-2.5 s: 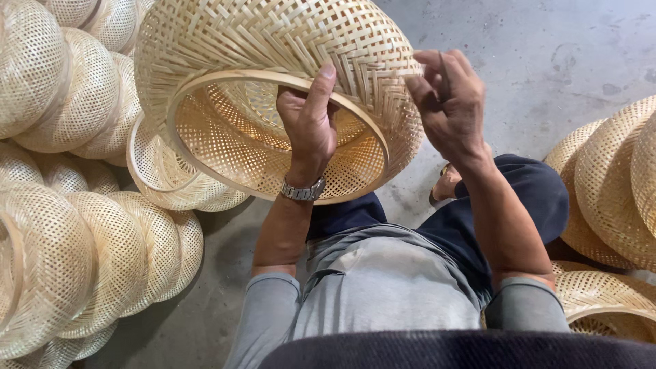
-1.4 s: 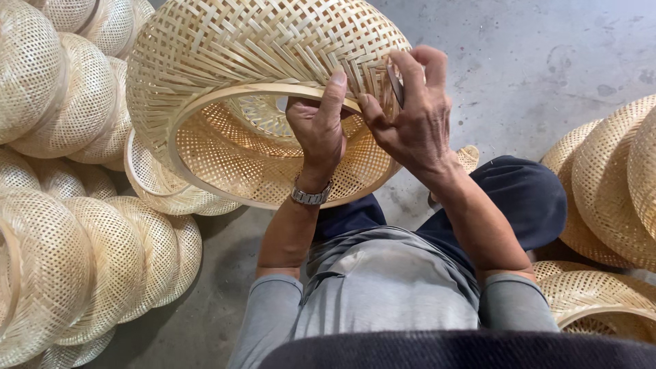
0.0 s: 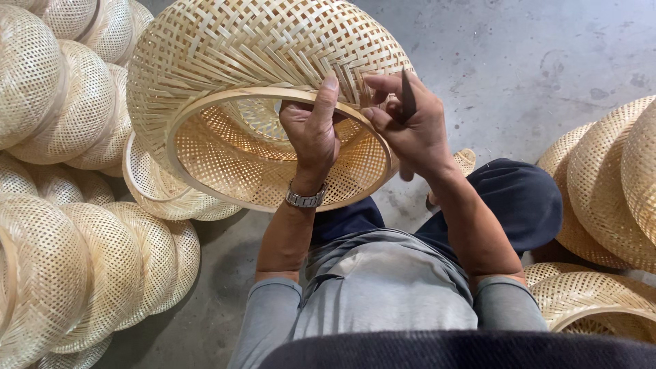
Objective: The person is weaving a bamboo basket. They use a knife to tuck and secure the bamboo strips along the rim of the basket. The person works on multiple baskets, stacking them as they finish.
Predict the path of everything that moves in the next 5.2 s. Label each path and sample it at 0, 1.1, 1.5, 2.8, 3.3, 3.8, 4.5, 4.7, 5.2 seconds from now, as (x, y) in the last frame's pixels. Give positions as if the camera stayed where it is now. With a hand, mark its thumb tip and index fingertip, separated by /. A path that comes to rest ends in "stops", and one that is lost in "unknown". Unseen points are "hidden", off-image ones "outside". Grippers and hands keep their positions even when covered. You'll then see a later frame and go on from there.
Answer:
woven bamboo basket: (272, 97) (272, 99) (289, 84) (277, 90) (274, 92) (275, 90) (270, 93) stops
knife with wooden handle: (408, 121) (422, 98) (444, 77) (420, 82) (417, 83) (425, 96) (405, 97) (406, 94) (413, 77)
left hand: (330, 83)/(323, 67) (321, 88)/(317, 76) (254, 60)/(256, 55) (324, 81)/(328, 74) (328, 86)/(335, 78) (307, 79)/(313, 75) (317, 89)/(320, 77) (319, 89)/(321, 72) (325, 93)/(331, 81)
right hand: (368, 112)/(368, 79) (378, 97)/(389, 57) (394, 94)/(411, 37) (386, 73)/(406, 33) (389, 75)/(402, 45) (392, 79)/(407, 43) (368, 78)/(388, 43) (364, 71)/(391, 38) (366, 69)/(386, 36)

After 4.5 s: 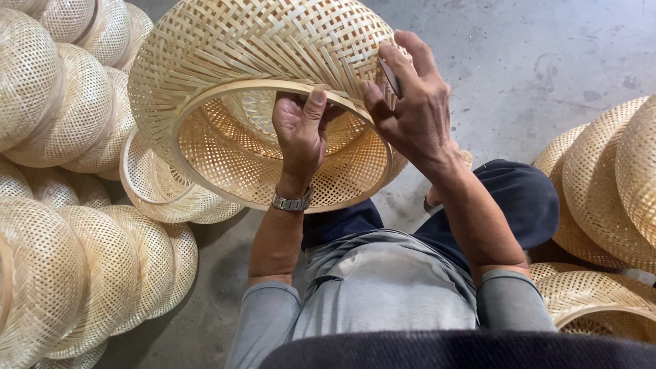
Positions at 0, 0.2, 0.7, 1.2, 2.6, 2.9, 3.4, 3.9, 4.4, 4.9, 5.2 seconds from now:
woven bamboo basket: (270, 97) (268, 97) (267, 98) (263, 98) (260, 84) (268, 85) (266, 86) (258, 100) (257, 98) (270, 94) (272, 90)
knife with wooden handle: (404, 100) (404, 98) (411, 81) (399, 82) (427, 109) (426, 118) (448, 133) (444, 132) (444, 126) (415, 108) (445, 121)
left hand: (316, 92)/(319, 81) (319, 93)/(320, 76) (324, 97)/(330, 85) (329, 98)/(335, 89) (292, 62)/(305, 59) (303, 70)/(318, 72) (304, 75)/(298, 66) (316, 82)/(316, 82) (315, 77)/(313, 75) (323, 64)/(325, 64) (317, 66)/(310, 58)
right hand: (367, 81)/(387, 47) (363, 75)/(389, 43) (365, 73)/(384, 41) (365, 67)/(380, 38) (386, 98)/(407, 61) (389, 104)/(390, 78) (396, 106)/(398, 99) (373, 103)/(394, 114) (371, 94)/(397, 111) (376, 76)/(386, 95) (384, 86)/(400, 98)

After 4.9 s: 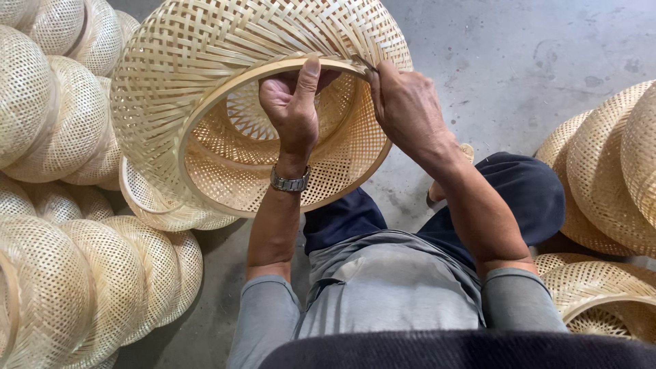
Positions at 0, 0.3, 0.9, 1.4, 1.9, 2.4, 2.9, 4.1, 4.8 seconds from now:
knife with wooden handle: (410, 103) (440, 115) (407, 117) (404, 109) (445, 109) (457, 100) (456, 95) (420, 91) (450, 103)
left hand: (313, 62)/(316, 62) (307, 64)/(300, 57) (298, 67)/(291, 56) (292, 73)/(281, 61) (303, 71)/(304, 71) (309, 76)/(305, 70) (314, 79)/(306, 69) (303, 86)/(295, 71) (311, 70)/(285, 61)
right hand: (369, 72)/(380, 90) (377, 82)/(394, 93) (367, 101)/(346, 62) (365, 97)/(353, 68) (404, 78)/(409, 73) (373, 91)/(394, 88) (374, 87)/(392, 86) (353, 77)/(373, 90) (368, 88)/(390, 97)

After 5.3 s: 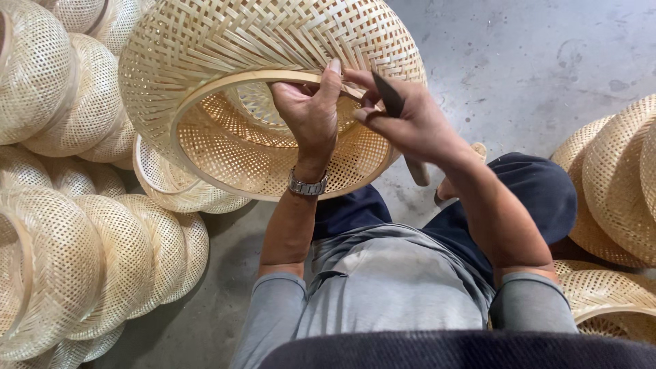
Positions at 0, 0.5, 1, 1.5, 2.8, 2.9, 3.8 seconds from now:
knife with wooden handle: (401, 128) (397, 130) (400, 134) (394, 143) (460, 100) (460, 100) (441, 118)
left hand: (332, 65)/(306, 55) (335, 66)/(308, 57) (337, 65)/(321, 57) (333, 60)/(308, 46) (324, 71)/(329, 91) (323, 80)/(333, 78) (327, 84)/(338, 86)
right hand: (363, 117)/(348, 75) (364, 123)/(349, 72) (365, 123)/(352, 71) (360, 132)/(347, 73) (370, 84)/(396, 88) (371, 84)/(398, 88) (366, 77)/(388, 94)

